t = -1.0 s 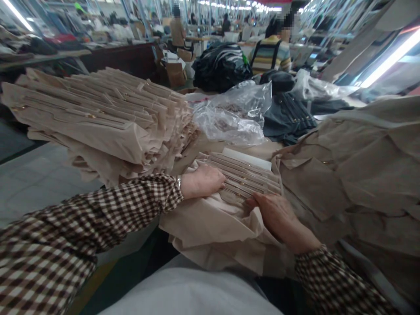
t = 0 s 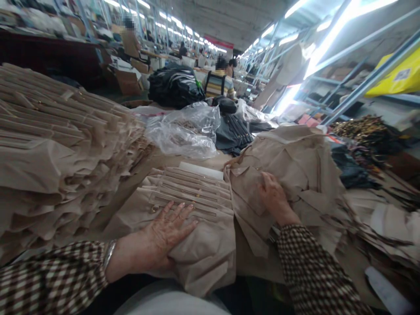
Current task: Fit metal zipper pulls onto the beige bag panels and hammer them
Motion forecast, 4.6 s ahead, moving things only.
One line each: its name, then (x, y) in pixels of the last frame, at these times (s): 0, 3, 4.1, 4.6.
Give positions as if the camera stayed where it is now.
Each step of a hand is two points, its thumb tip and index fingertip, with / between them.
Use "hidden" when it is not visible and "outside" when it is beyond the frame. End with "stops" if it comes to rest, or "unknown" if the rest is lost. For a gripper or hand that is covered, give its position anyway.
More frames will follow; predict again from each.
beige bag panel: (256, 197) (180, 263) stops
left hand: (168, 262)/(195, 226) (202, 200)/(189, 204) (186, 238)/(196, 225) (192, 221)/(198, 210)

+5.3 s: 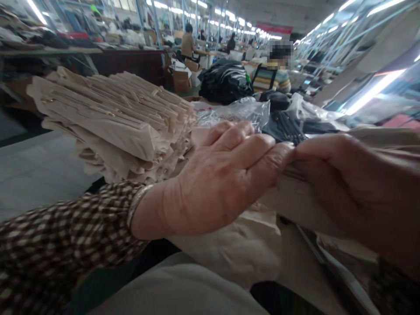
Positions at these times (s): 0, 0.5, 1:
beige bag panel: (282, 192) (226, 238) (231, 235)
left hand: (266, 179)/(280, 168) (216, 188)/(209, 189) (221, 210)/(230, 210)
right hand: (307, 156)/(292, 165) (250, 207)/(254, 216) (246, 205)/(250, 210)

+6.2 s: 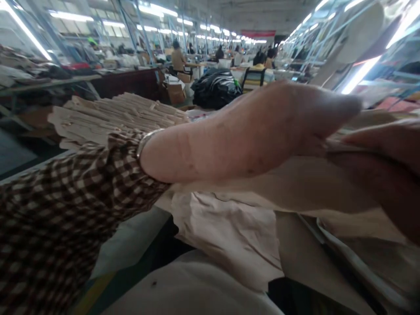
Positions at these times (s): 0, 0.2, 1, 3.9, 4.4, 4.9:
beige bag panel: (295, 184) (254, 240) (229, 234) (229, 209) stops
beige bag panel: hidden hidden hidden (364, 193) (361, 191) (382, 162)
left hand: (315, 116)/(279, 135) (233, 188)/(219, 191) (221, 209)/(222, 206) unknown

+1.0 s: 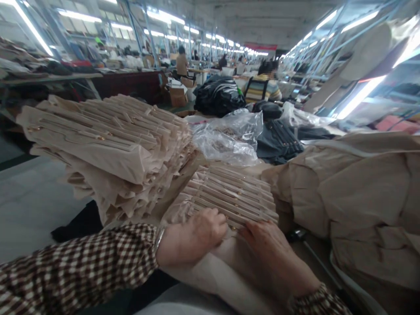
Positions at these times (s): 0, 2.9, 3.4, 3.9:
beige bag panel: (226, 262) (227, 229) stops
beige bag panel: hidden (384, 224) (382, 223) outside
right hand: (243, 228)/(246, 236) outside outside outside

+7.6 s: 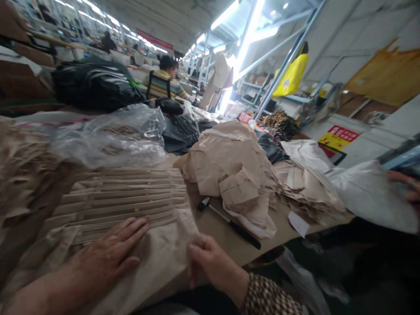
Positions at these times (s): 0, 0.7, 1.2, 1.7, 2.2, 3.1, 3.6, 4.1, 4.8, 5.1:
beige bag panel: (148, 258) (145, 270) (145, 270) (145, 270) hidden hidden hidden hidden hidden hidden
beige bag panel: (244, 197) (244, 197) (235, 191) (159, 231) hidden (198, 242) (125, 281) (113, 273) outside outside
left hand: (132, 252)/(147, 231) (133, 269)/(148, 232) (131, 261)/(147, 231) (190, 226)/(199, 221) (189, 225)/(196, 210) (183, 195)/(178, 208) (162, 184)/(161, 193) (145, 176)/(157, 174) (141, 195)/(145, 197) (134, 198)/(133, 205)
right hand: (182, 254)/(182, 260) (242, 213)/(240, 217) (235, 209)/(233, 210) (229, 195)/(221, 201) (208, 211)/(212, 215) (206, 201)/(199, 196) (202, 207)/(197, 206) (190, 191)/(198, 186) (164, 206)/(149, 201) (181, 203)/(173, 192)

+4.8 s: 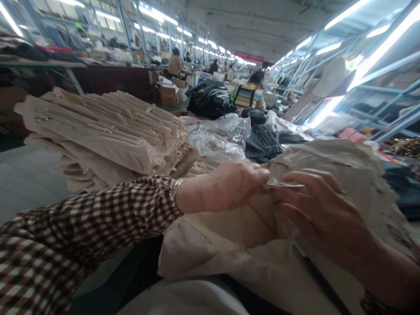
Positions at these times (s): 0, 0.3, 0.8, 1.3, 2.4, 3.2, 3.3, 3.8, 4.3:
beige bag panel: (243, 227) (225, 229) (239, 229) (237, 231) (215, 251) (230, 248) (229, 246) (219, 230) (219, 230)
beige bag panel: hidden hidden hidden hidden hidden (315, 189) (315, 189) (315, 192) (302, 190)
left hand: (262, 185)/(261, 188) (258, 185)/(254, 189) (262, 195)/(259, 202) (259, 193)/(251, 201) (206, 207)/(197, 208) (218, 244)/(234, 227) (211, 247)/(232, 229) unknown
right hand: (283, 201)/(271, 192) (282, 205)/(277, 193) (273, 214)/(274, 201) unknown

